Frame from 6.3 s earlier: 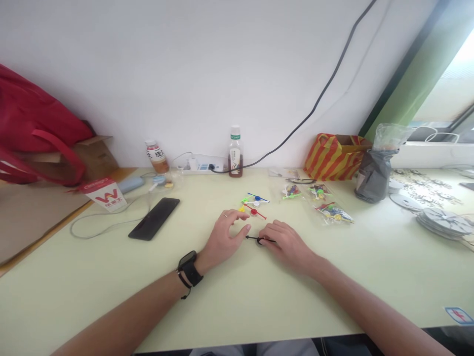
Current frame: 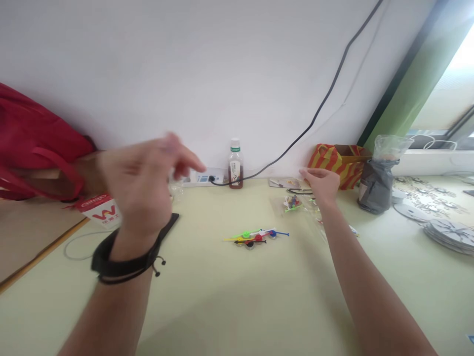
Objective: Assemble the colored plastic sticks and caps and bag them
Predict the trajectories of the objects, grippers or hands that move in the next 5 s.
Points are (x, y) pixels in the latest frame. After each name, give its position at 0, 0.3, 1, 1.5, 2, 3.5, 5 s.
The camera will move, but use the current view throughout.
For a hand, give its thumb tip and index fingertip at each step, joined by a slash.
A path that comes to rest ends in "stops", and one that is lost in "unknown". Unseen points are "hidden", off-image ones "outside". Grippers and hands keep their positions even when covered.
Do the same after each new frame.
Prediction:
clear plastic bag: (296, 185) (284, 184) (248, 191) (253, 190) (251, 200) (257, 235) (261, 230)
left hand: (194, 146)/(208, 171) (240, 182)/(239, 170) (233, 177)/(230, 178) (240, 195)/(239, 193) (234, 188)/(257, 193) (248, 265)/(273, 221) (258, 242)/(275, 229)
right hand: (302, 172)/(306, 173) (294, 176)/(294, 166) (266, 205)/(261, 187) (268, 192)/(270, 190) (273, 207)/(251, 200) (266, 299)/(232, 248) (266, 270)/(229, 240)

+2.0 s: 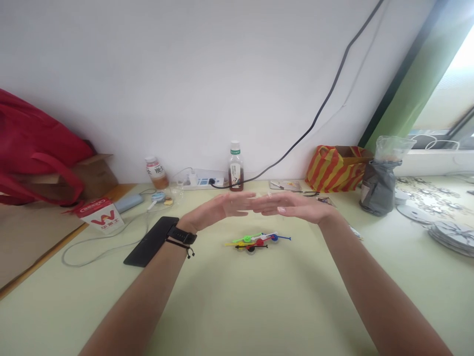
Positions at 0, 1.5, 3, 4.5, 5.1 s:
green plastic arrow spinner: (248, 239) hidden hidden (248, 234) (273, 186)
clear plastic bag: (252, 204) (258, 240) (263, 235) (238, 212) (243, 210)
left hand: (235, 192)/(258, 197) (250, 272)/(275, 225) (260, 247)/(277, 233) (235, 218)/(236, 199) (246, 219)/(249, 202)
right hand: (275, 211)/(252, 203) (269, 309)/(233, 254) (268, 277)/(231, 246) (260, 232)/(258, 234) (280, 186)/(278, 186)

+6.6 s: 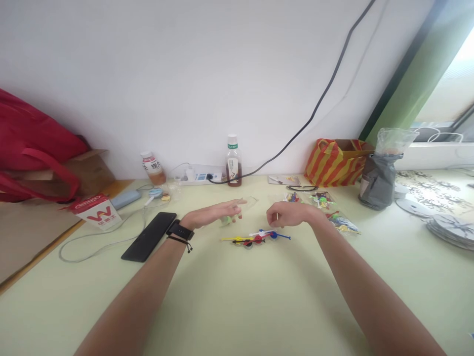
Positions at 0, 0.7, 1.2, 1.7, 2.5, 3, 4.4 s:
red plastic arrow spinner: (258, 238) (264, 228) (265, 226) (266, 229) (266, 229) (266, 229) (269, 215)
green plastic arrow spinner: (225, 220) (225, 219) (226, 219) (226, 219) (233, 220) (235, 222) (233, 208)
white plastic arrow spinner: (261, 233) (263, 222) (264, 220) (268, 195) (250, 203) (245, 212) hidden
left hand: (241, 208)/(249, 202) (240, 209)/(249, 203) (241, 210)/(249, 204) (240, 209)/(249, 204) (247, 212)/(258, 204) (249, 214)/(260, 203) (243, 212)/(242, 205)
right hand: (277, 228)/(273, 229) (274, 215)/(272, 218) (272, 213)/(272, 215) (280, 193)/(277, 194) (261, 200)/(254, 201) (256, 194)/(256, 205) (273, 217)/(268, 220)

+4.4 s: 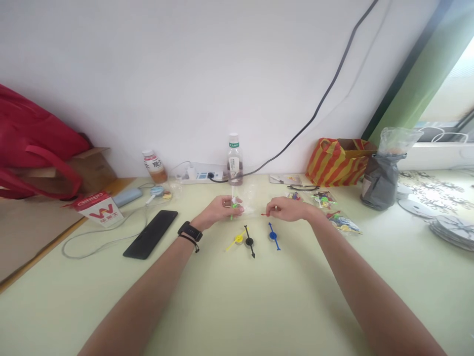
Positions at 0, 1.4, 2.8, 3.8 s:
red plastic arrow spinner: (270, 214) (281, 184) (249, 201) (260, 191)
green plastic arrow spinner: (234, 207) (249, 213) (249, 215) (258, 201)
clear plastic bag: (241, 202) (250, 210) (249, 209) (258, 195)
left hand: (244, 210)/(243, 204) (253, 219)/(253, 211) (257, 223)/(254, 214) (254, 217)/(252, 197)
right hand: (274, 216)/(268, 219) (280, 179)/(280, 184) (258, 192)/(254, 192) (267, 186)/(264, 189)

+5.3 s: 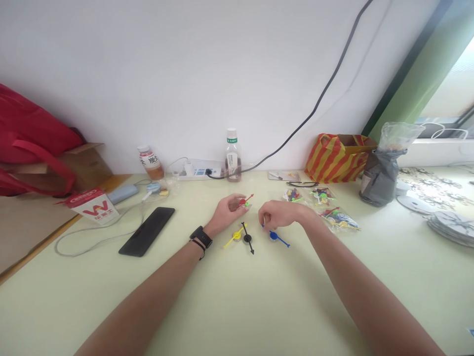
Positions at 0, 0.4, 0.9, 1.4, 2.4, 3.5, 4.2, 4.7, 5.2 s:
black plastic arrow spinner: (247, 238) (247, 238) (247, 238) (247, 238) (247, 238) (247, 238) (248, 238) (247, 228) (265, 181)
red plastic arrow spinner: (244, 201) (245, 203) (246, 204) (251, 208) (250, 206) (253, 210) (242, 203) (243, 205) (245, 207)
yellow plastic arrow spinner: (237, 235) (237, 235) (237, 235) (237, 235) (237, 235) (237, 235) (237, 236) (240, 222) (262, 172)
blue plastic arrow spinner: (273, 235) (276, 238) (261, 166) (260, 189) (258, 205) (254, 213) (240, 206) (241, 207) (244, 209)
clear plastic bag: (248, 203) (249, 204) (250, 208) (253, 210) (255, 208) (256, 211) (245, 204) (245, 205) (249, 209)
left hand: (250, 210)/(247, 198) (251, 214)/(249, 206) (253, 215)/(251, 207) (255, 219)/(254, 210) (256, 218)/(254, 211) (258, 220)/(257, 209) (251, 211)/(250, 203) (253, 215)/(253, 203) (255, 216)/(255, 206)
right hand: (267, 230)/(267, 227) (270, 232)/(269, 229) (274, 169)/(276, 169) (269, 182)/(261, 183) (261, 191)/(262, 200) (262, 204)/(260, 207) (255, 232)/(246, 236) (259, 226)/(256, 230) (272, 187)/(277, 189)

